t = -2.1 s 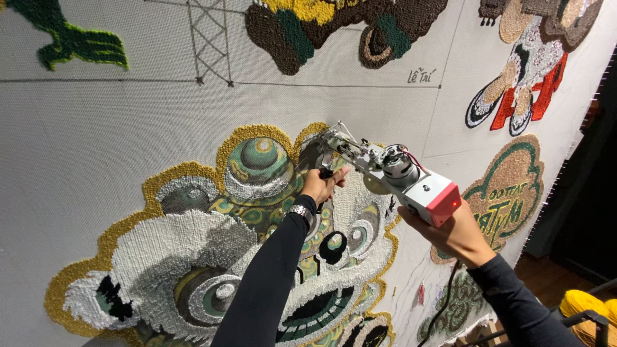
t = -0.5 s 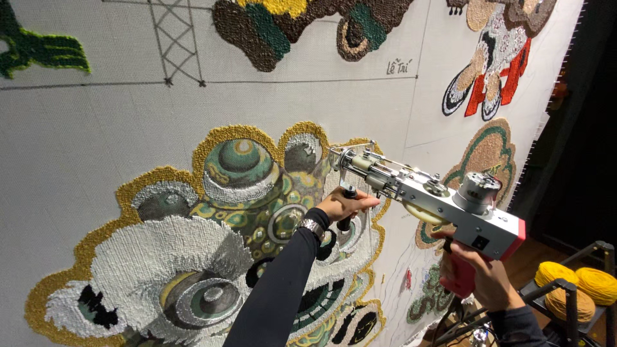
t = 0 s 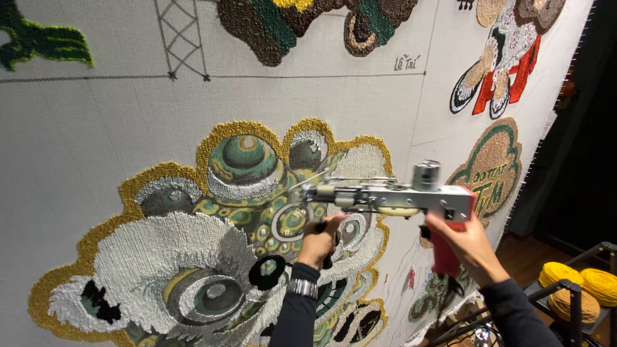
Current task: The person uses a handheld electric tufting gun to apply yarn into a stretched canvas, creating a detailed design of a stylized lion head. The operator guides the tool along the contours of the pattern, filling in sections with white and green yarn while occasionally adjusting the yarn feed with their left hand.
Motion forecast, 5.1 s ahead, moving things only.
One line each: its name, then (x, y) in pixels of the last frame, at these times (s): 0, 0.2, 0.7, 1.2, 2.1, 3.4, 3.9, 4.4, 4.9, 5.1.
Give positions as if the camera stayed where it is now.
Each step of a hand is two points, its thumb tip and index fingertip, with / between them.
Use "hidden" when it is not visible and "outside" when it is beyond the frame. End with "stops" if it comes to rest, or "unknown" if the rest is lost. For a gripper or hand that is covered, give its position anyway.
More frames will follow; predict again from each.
silver and red tufting gun: (410, 201) (369, 204) (328, 230) (329, 232) (329, 241) (331, 255) (336, 261) stops
left hand: (339, 219)/(344, 218) (319, 232)/(323, 234) (287, 268)/(293, 270) (287, 273)/(292, 274) (284, 281)/(290, 284) (285, 294)/(288, 296) (288, 300)/(290, 301) (288, 301)/(288, 301) (284, 301)/(286, 302) (286, 298)/(288, 309)
right hand: (436, 217)/(438, 205) (391, 182)/(410, 161) (309, 154)/(319, 156) (316, 156)/(330, 157) (317, 154)/(325, 151) (309, 153)/(316, 153) (317, 158)/(312, 151) (309, 146)/(316, 146) (316, 152)/(322, 154) (334, 163)/(334, 165)

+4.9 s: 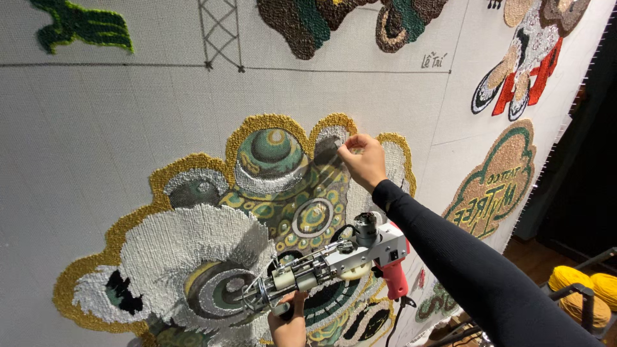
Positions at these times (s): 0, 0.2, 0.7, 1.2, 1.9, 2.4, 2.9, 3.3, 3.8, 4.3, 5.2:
silver and red tufting gun: (351, 258) (355, 257) (380, 247) (422, 262) (455, 276) (460, 272) (447, 216) (336, 181) (305, 207) (291, 237) (457, 238)
white yarn strand: hidden hidden outside (364, 329) (385, 346) outside (371, 312) (385, 322) (335, 313) (280, 315) hidden
left hand: (301, 293)/(302, 294) (303, 291)/(305, 302) (316, 273)/(312, 293) (359, 281)/(363, 280) (384, 291)/(383, 296) (378, 296)/(385, 295) (384, 252)/(390, 252) (292, 226)/(298, 221) (273, 248)/(282, 247) (252, 272)/(260, 269) (372, 269)/(382, 259)
right hand: (341, 146)/(345, 148) (357, 157)/(357, 160) (452, 233)/(412, 242) (469, 287)/(462, 297) (495, 305)/(484, 313) (519, 302)/(488, 313) outside/(380, 341) outside (517, 193)/(511, 188) (447, 204)/(441, 198) (490, 270)/(478, 278)

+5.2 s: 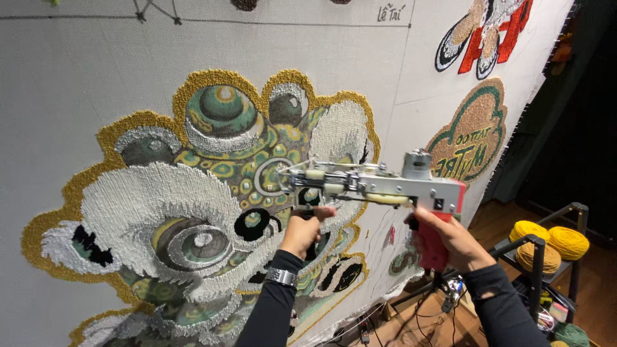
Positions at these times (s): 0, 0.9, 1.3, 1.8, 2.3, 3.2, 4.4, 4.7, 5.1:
silver and red tufting gun: (397, 187) (420, 179) (417, 149) (411, 148) (412, 151) (405, 147) (379, 145) (377, 147) (372, 145)
white yarn strand: hidden (333, 233) (329, 224) (322, 216) (321, 216) (319, 218) (306, 209) (304, 208) (307, 217)
left hand: (322, 218)/(332, 209) (346, 184)/(342, 191) (348, 155)/(333, 164) (345, 153)/(330, 163) (345, 154)/(330, 163) (341, 153)/(334, 163) (321, 160)/(320, 164) (319, 160)/(319, 165) (313, 160)/(303, 171)
right hand: (421, 213)/(413, 222) (430, 206)/(432, 219) (421, 179)/(423, 186) (414, 177)/(411, 187) (412, 177)/(410, 188) (406, 174)/(405, 184) (372, 168)/(369, 179) (370, 170)/(368, 179) (365, 171)/(364, 178)

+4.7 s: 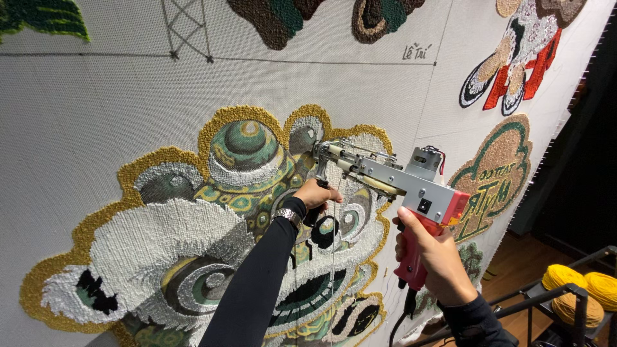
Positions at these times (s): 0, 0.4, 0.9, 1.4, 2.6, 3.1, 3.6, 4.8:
silver and red tufting gun: (406, 184) (401, 183) (390, 183) (389, 181) (380, 179) (377, 179) (378, 180) (445, 196)
white yarn strand: (333, 255) (339, 268) (339, 268) (339, 268) (339, 268) (339, 268) (339, 268) (365, 277)
left hand: (339, 194)/(339, 199) (334, 195)/(323, 205) (315, 186)/(309, 188) (314, 182)/(309, 187) (316, 178)/(310, 187) (312, 177)/(307, 184) (314, 175)/(308, 182) (371, 203)/(372, 203)
right hand: (404, 213)/(400, 222) (400, 214)/(396, 221) (382, 223)/(384, 227) (381, 221)/(384, 224) (383, 216)/(390, 225) (384, 216)/(390, 217) (384, 216)/(391, 215) (455, 244)/(457, 255)

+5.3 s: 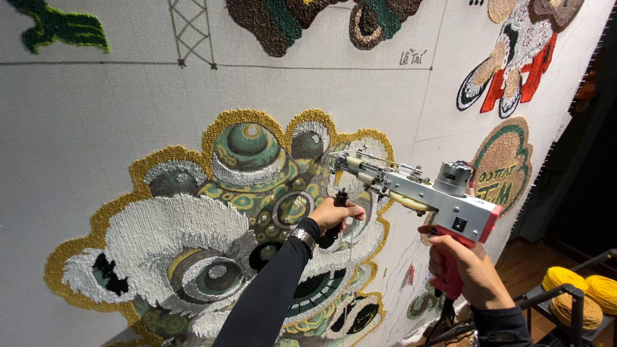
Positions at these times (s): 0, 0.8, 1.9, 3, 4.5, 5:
silver and red tufting gun: (427, 196) (408, 186) (396, 179) (396, 167) (401, 151) (428, 160)
white yarn strand: (349, 270) (339, 263) (341, 247) (310, 248) (305, 243) (341, 242)
left hand: (360, 210)/(360, 215) (349, 192)/(348, 193) (339, 180)/(342, 185) (338, 169)/(342, 174) (337, 154)/(340, 161) (365, 171)/(370, 170)
right hand: (435, 238)/(437, 244) (410, 224)/(402, 221) (395, 215)/(393, 219) (394, 203)/(392, 209) (399, 190)/(396, 195) (433, 202)/(429, 205)

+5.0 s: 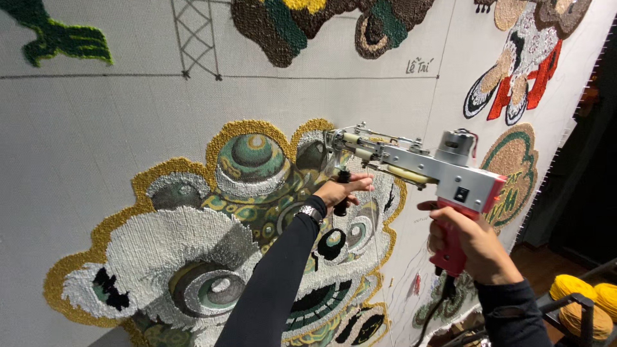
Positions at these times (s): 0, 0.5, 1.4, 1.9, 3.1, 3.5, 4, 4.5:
silver and red tufting gun: (431, 169) (453, 189) (435, 195) (429, 192) (398, 181) (398, 180) (399, 177) (401, 172)
white yarn strand: (349, 255) (377, 271) (369, 279) (367, 277) (322, 265) (319, 262) (316, 260) (323, 244)
left hand: (368, 180)/(373, 179) (382, 202)/(382, 206) (369, 210)/(370, 215) (368, 205)/(367, 210) (339, 180)/(342, 187) (339, 179)/(341, 186) (339, 175)/(341, 182) (341, 171)/(342, 177)
right hand: (438, 211)/(433, 214) (460, 236)/(460, 245) (441, 236)/(429, 237) (435, 232)/(424, 234) (398, 219)/(397, 226) (396, 218)/(395, 224) (397, 214)/(397, 221) (399, 210)/(396, 213)

